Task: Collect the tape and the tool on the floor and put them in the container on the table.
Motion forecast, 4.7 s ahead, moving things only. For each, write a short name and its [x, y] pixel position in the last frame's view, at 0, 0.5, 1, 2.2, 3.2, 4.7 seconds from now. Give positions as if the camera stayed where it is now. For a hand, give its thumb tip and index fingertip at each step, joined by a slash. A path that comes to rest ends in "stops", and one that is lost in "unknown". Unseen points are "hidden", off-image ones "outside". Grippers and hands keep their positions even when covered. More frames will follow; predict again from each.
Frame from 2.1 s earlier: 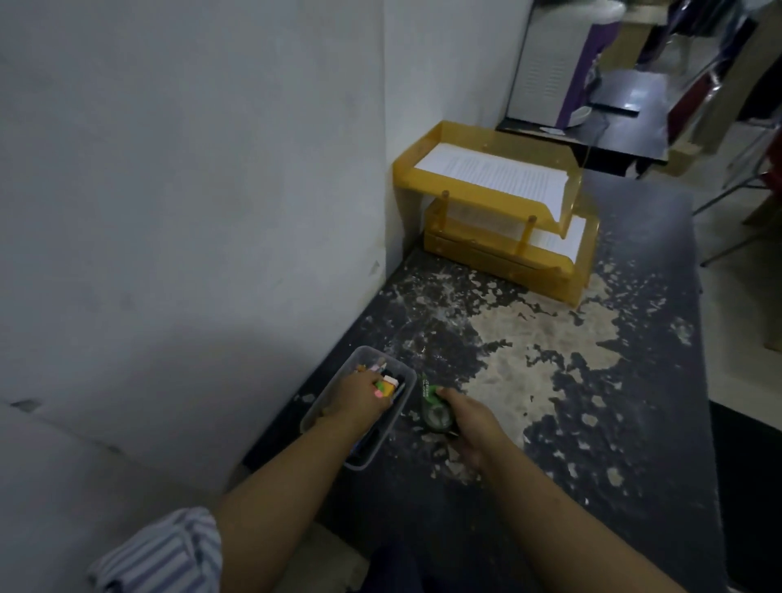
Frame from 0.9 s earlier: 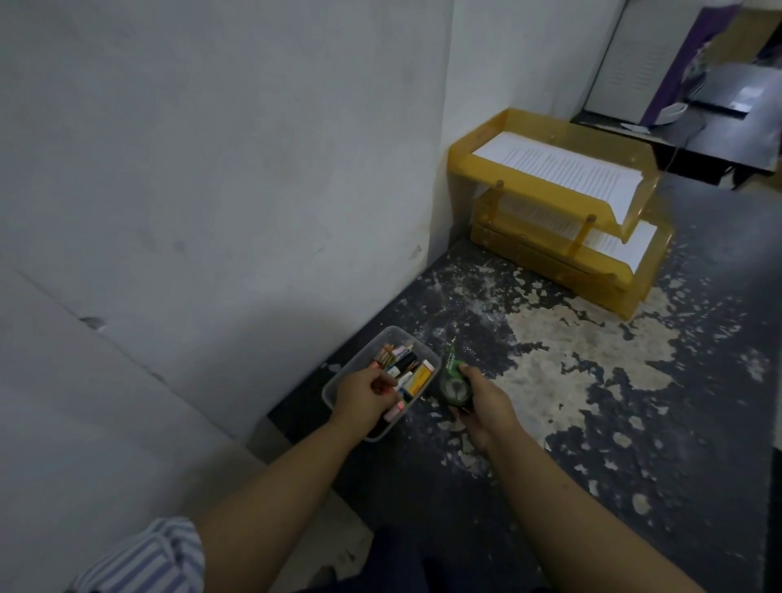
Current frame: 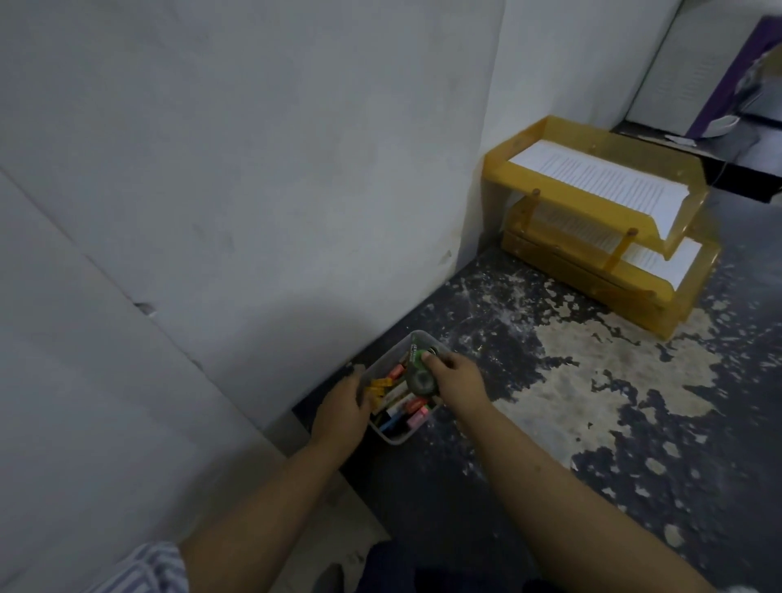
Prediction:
green tape dispenser: [420, 375] [403, 373] [400, 374] [403, 370] [389, 368] [407, 392]
left hand: [370, 388]/[363, 362] [373, 390]/[382, 364] [377, 391]/[385, 369] [393, 380]/[402, 360] [367, 385]/[374, 359] outside/[583, 569]
right hand: [425, 353]/[422, 362] [410, 355]/[425, 349] [405, 395]/[395, 363] [442, 379]/[435, 357] [400, 383]/[396, 367] outside

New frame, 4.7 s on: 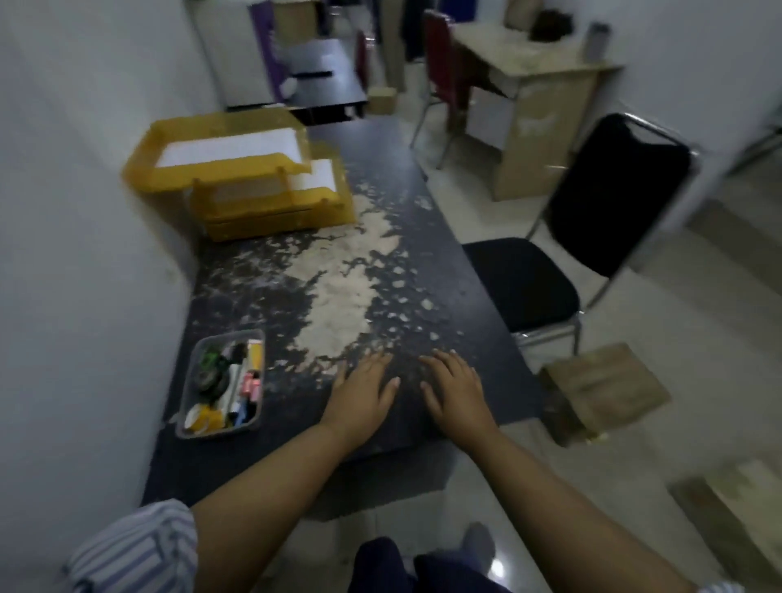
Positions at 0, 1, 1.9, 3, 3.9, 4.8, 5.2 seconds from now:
yellow and white glue stick: hidden [596, 437] [596, 437] [596, 437] [617, 474] [701, 412] [536, 380]
small metal stapler: hidden hidden [734, 570] [671, 545] [661, 531] [779, 441] [604, 375]
left hand: [398, 374]/[391, 349] outside [675, 500]/[677, 489] [639, 486]/[642, 472] [616, 474]/[609, 469] [715, 413]/[706, 390] [549, 374]/[539, 353]
right hand: [423, 381]/[422, 355] outside [679, 516]/[686, 510] [663, 553]/[669, 552] [658, 536]/[664, 536] [752, 435]/[748, 437] [570, 376]/[572, 377]

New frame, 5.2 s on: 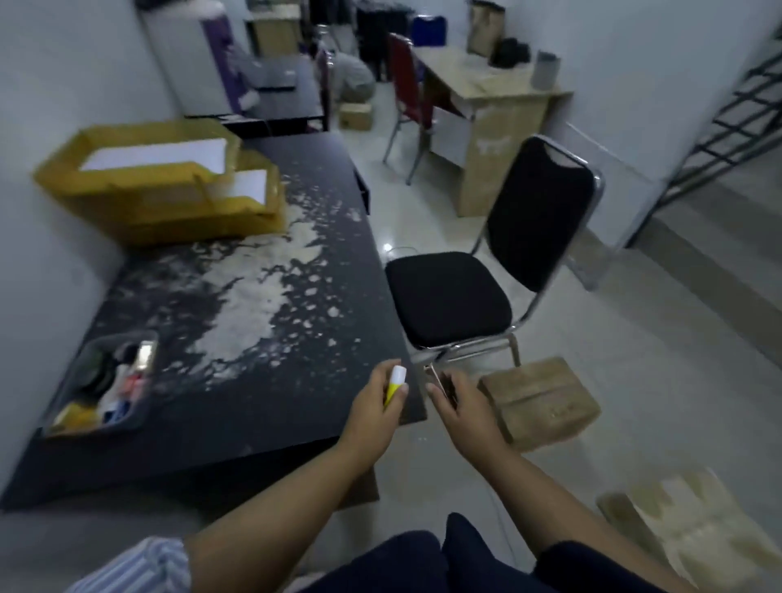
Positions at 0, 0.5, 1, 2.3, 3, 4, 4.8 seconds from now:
yellow and white glue stick: [393, 388] [162, 383] [92, 374] [103, 391] [108, 375] [107, 389] [107, 389]
small metal stapler: [441, 384] [226, 372] [168, 363] [122, 352] [131, 348] [142, 354] [142, 354]
left hand: [405, 382]/[404, 362] [170, 382]/[168, 355] [96, 381]/[94, 362] [99, 396]/[93, 394] [126, 384]/[113, 359] [115, 387]/[74, 367] [299, 353]/[300, 317]
right hand: [428, 386]/[432, 387] [221, 369]/[228, 368] [160, 368]/[165, 356] [142, 364]/[113, 359] [144, 366]/[124, 351] [134, 381]/[122, 351] [327, 359]/[336, 330]

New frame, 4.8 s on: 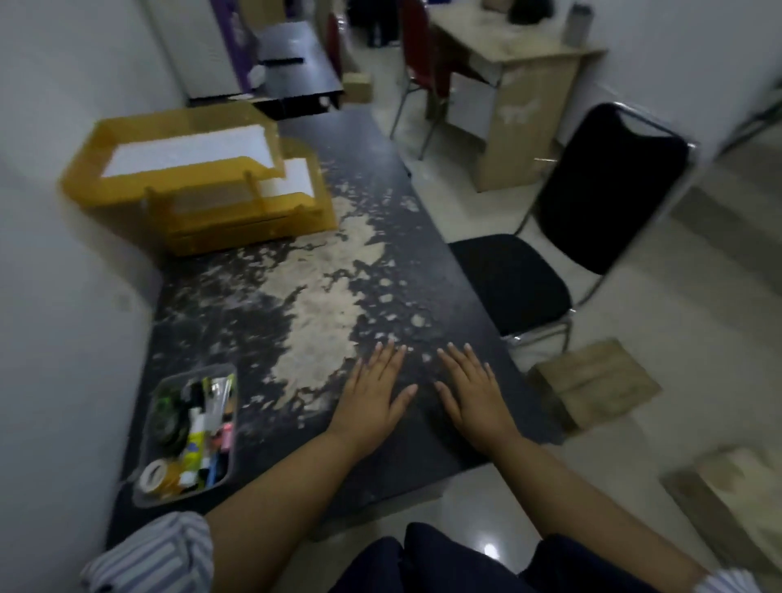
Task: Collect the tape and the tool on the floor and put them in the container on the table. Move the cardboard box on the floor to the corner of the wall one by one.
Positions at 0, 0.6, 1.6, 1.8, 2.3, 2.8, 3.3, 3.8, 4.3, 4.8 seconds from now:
brown cardboard box marked "empty": [594, 385] [594, 385] [594, 385] [594, 385] [590, 383] [608, 391] [607, 385] [603, 382] [634, 409] outside
left hand: [414, 383]/[403, 339] [706, 434]/[692, 389] [693, 366]/[683, 348] [665, 377]/[657, 360] [585, 384]/[573, 366] [595, 388]/[583, 371] [593, 388]/[584, 368] [589, 371]/[567, 353] [616, 372]/[593, 365] [751, 346]/[713, 322]
right hand: [438, 383]/[439, 347] [735, 461]/[742, 434] [719, 379]/[719, 368] [692, 382]/[692, 373] [636, 390]/[641, 378] [642, 418]/[654, 408] [644, 416]/[649, 406] [654, 388]/[674, 385] [705, 420]/[711, 434] outside

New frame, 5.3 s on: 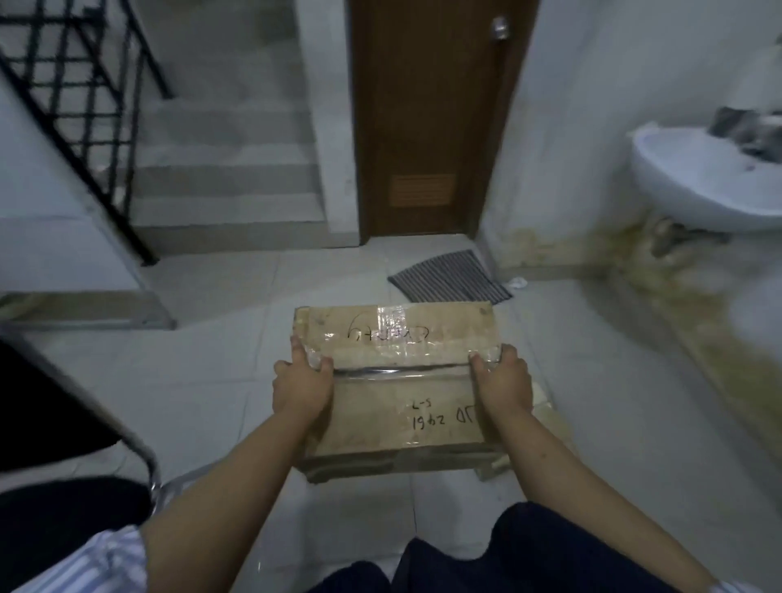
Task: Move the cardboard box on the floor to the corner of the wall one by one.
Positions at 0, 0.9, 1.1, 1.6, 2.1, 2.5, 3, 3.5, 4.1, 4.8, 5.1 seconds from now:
brown cardboard box marked "empty": [398, 383] outside outside outside outside outside outside outside outside outside outside
left hand: [324, 352]/[291, 330] outside outside outside outside outside outside outside outside outside outside
right hand: [475, 352]/[498, 349] outside outside outside unknown

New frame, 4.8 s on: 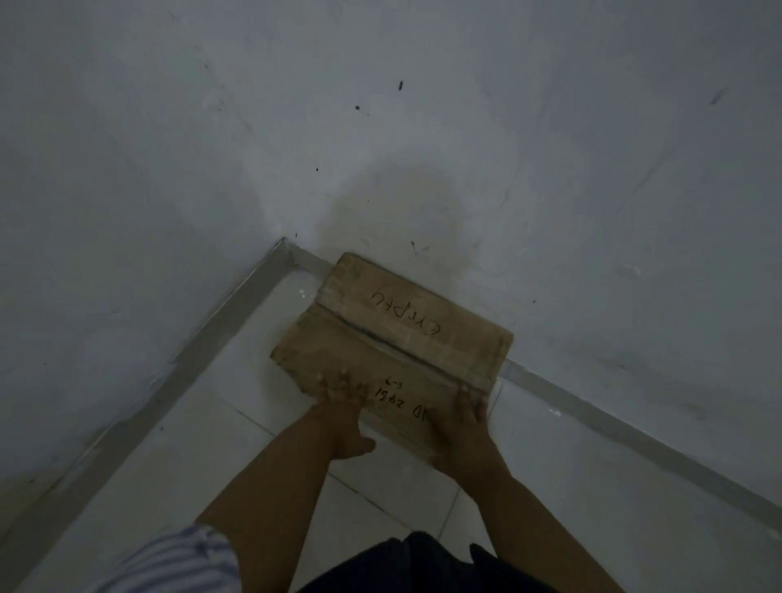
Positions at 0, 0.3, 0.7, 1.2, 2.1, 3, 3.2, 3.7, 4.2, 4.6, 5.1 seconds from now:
brown cardboard box marked "empty": [393, 353] [383, 379] [383, 379] [383, 379] [383, 379] hidden hidden hidden hidden hidden hidden
left hand: [375, 443]/[362, 379] [381, 412]/[353, 356] [450, 296]/[334, 103] unknown
right hand: [427, 453]/[428, 404] [444, 447]/[448, 396] [701, 474]/[643, 182] unknown

